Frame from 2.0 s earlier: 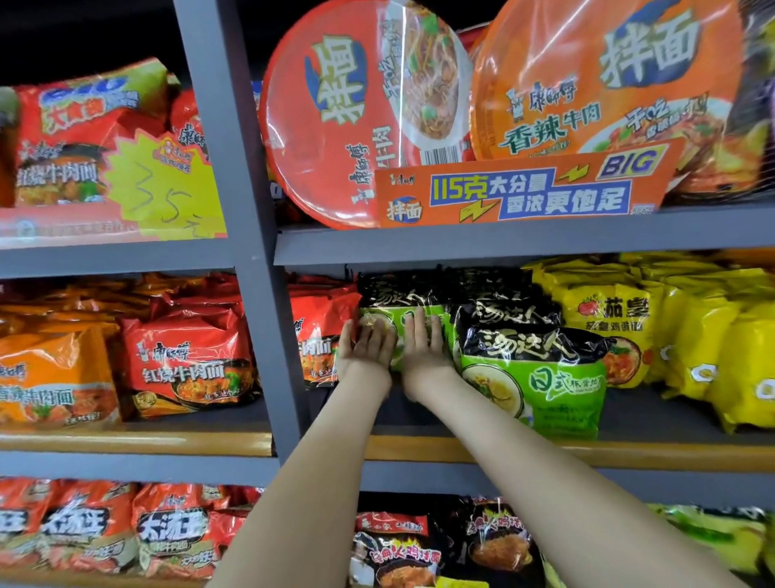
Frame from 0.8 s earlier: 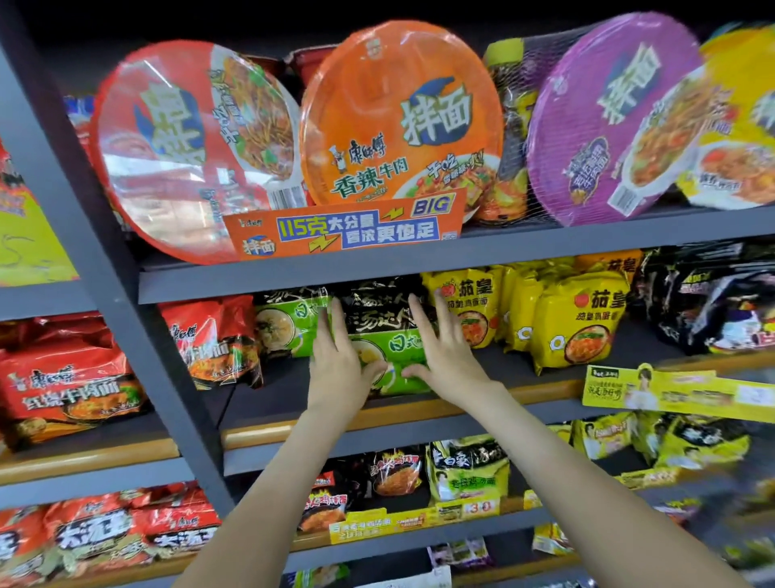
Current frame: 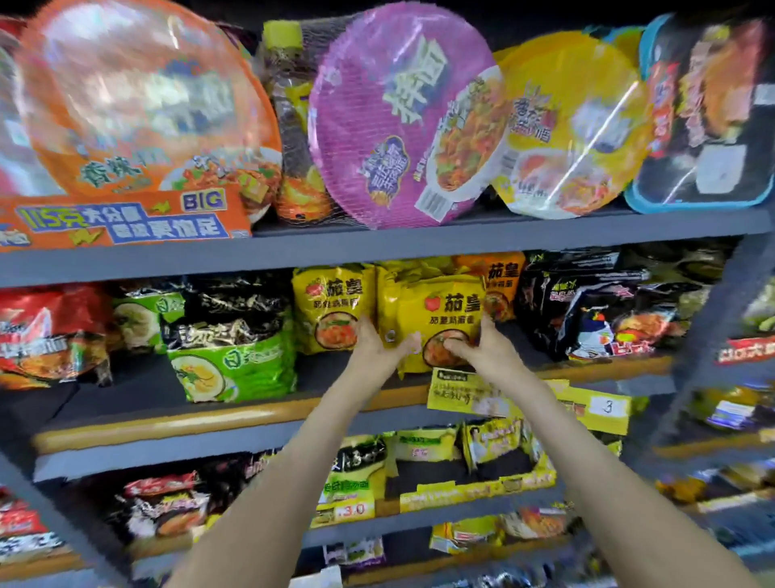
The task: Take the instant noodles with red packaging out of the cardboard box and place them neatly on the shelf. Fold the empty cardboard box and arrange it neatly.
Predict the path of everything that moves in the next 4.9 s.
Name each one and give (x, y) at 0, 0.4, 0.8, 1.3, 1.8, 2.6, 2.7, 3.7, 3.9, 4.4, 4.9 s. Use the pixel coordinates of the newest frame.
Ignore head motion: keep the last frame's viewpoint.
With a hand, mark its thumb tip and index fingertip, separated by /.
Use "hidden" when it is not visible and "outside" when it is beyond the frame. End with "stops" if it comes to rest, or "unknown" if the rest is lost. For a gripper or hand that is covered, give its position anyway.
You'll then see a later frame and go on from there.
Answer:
yellow instant noodle packet: (440, 323) (419, 320) (418, 317) (418, 317) (416, 316) (436, 319) (437, 319) (376, 350) hidden hidden hidden
left hand: (419, 331)/(371, 310) (421, 333)/(397, 313) (418, 335)/(383, 305) (454, 348)/(477, 298) (435, 360)/(466, 295) (424, 343)/(447, 306) (426, 344)/(447, 306) outside outside outside outside
right hand: (443, 336)/(476, 309) (428, 331)/(448, 312) (428, 332)/(442, 303) (484, 329)/(493, 270) (489, 302)/(480, 253) (476, 314)/(478, 261) (484, 316)/(482, 267) outside outside outside outside

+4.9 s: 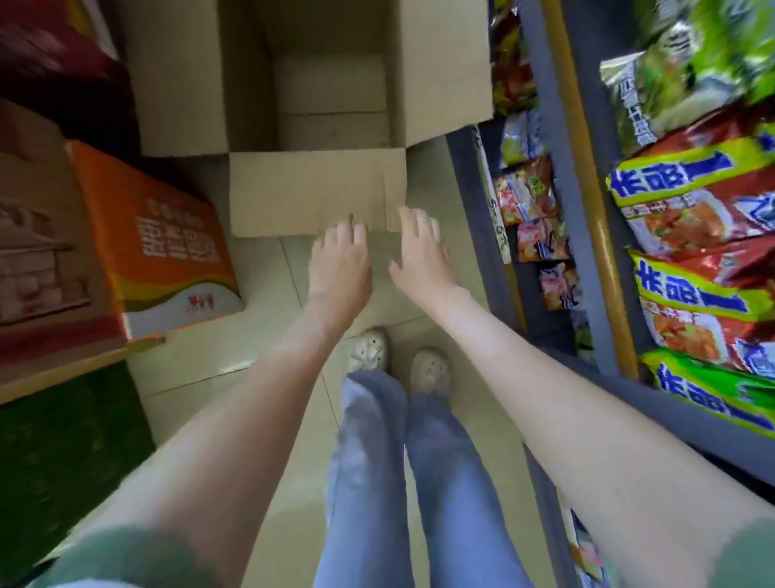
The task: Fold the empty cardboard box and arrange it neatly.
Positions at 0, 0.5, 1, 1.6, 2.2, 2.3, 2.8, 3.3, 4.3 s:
brown cardboard box: (321, 85) (319, 110) (313, 123) (338, 219) (350, 247) (354, 248) (340, 234) (344, 250) (308, 262)
left hand: (359, 256)/(355, 218) (321, 235)/(326, 190) (344, 257)/(336, 254) (352, 283)/(340, 253) (365, 215)/(329, 142) (360, 194)/(327, 127) (379, 148)/(346, 105) (397, 271)/(386, 211) (284, 323)/(264, 297)
right hand: (395, 253)/(406, 198) (393, 232)/(371, 187) (406, 243)/(388, 224) (415, 278)/(423, 241) (381, 155)/(415, 107) (379, 135)/(417, 99) (402, 120)/(389, 136) (469, 224)/(514, 179) (340, 295)/(351, 257)

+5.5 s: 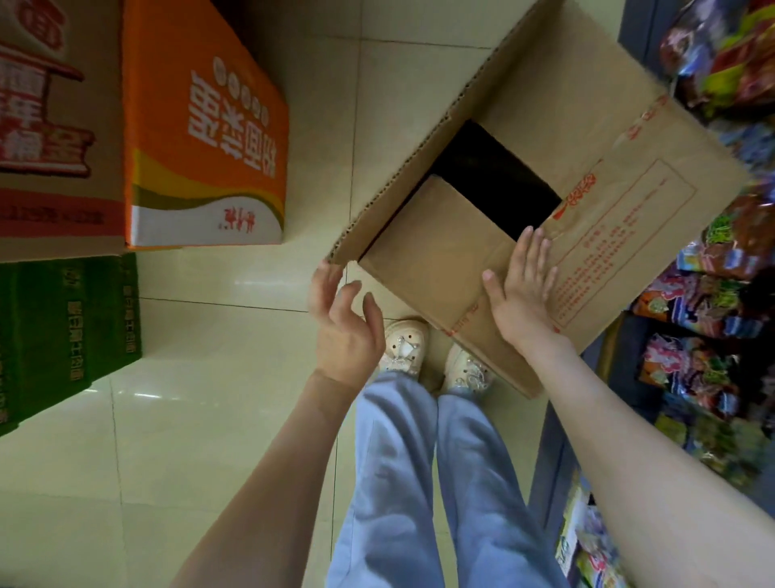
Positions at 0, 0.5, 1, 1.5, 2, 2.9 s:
brown cardboard box: (521, 200) (556, 210) (519, 245) (397, 370) (250, 476) (137, 412)
left hand: (364, 292)/(364, 277) (470, 292)/(466, 237) (453, 334)/(422, 256) (390, 458)/(331, 414) (303, 554)/(260, 527) (231, 438)/(183, 432)
right hand: (485, 271)/(529, 229) (497, 287)/(582, 257) (470, 337)/(548, 288) (413, 473)/(448, 401) (330, 562)/(308, 487) (273, 406)/(235, 369)

